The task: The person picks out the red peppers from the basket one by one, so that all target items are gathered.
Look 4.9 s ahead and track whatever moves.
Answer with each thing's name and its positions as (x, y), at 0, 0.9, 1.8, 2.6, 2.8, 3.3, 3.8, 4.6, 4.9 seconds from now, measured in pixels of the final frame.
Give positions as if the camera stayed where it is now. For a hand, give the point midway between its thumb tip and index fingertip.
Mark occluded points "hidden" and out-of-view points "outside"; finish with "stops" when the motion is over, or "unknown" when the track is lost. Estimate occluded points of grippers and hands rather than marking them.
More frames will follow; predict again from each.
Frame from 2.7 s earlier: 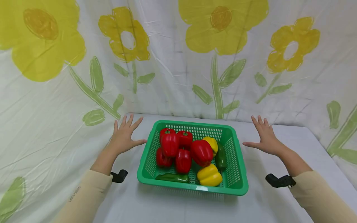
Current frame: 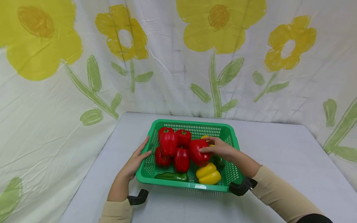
red bell pepper: (199, 152) (198, 153) (210, 150) (227, 148) (233, 148) (244, 145) (254, 142) stops
right hand: (198, 145) (194, 149) (209, 143) (225, 141) (232, 141) unknown

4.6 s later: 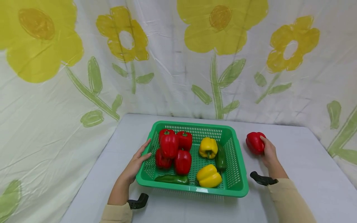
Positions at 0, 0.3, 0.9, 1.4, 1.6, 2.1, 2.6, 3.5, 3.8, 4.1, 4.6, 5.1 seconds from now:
right hand: (260, 135) (261, 135) (261, 135) (266, 133) (267, 132) (268, 127) (262, 123) (224, 124) (210, 128) (198, 135) (185, 144) (179, 144)

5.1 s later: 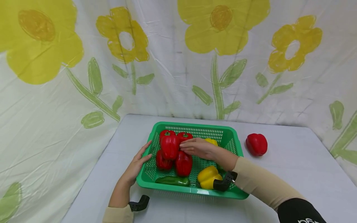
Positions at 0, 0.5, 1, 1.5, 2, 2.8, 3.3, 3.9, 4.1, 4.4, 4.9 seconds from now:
red bell pepper: (170, 147) (170, 147) (169, 147) (170, 147) (165, 167) (169, 170) (173, 170) (182, 162) (187, 159) (195, 156) (203, 154)
right hand: (180, 145) (175, 145) (173, 145) (176, 144) (168, 152) (168, 167) (167, 171) (173, 160) (177, 154) (186, 150) (196, 147)

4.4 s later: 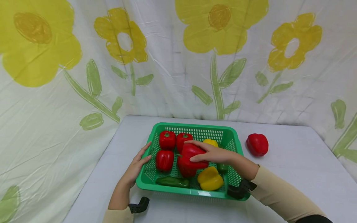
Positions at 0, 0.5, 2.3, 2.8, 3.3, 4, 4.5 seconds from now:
red bell pepper: (195, 157) (203, 155) hidden hidden hidden (280, 146) (277, 144)
right hand: (185, 151) (196, 148) unknown

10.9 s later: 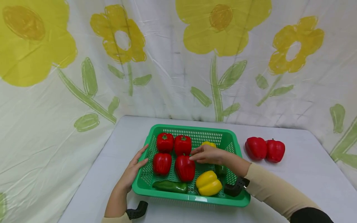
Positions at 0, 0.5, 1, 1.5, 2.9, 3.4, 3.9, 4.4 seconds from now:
right hand: (188, 156) (187, 160) (185, 163) (184, 163) (179, 167) (180, 165) (182, 163) (185, 162)

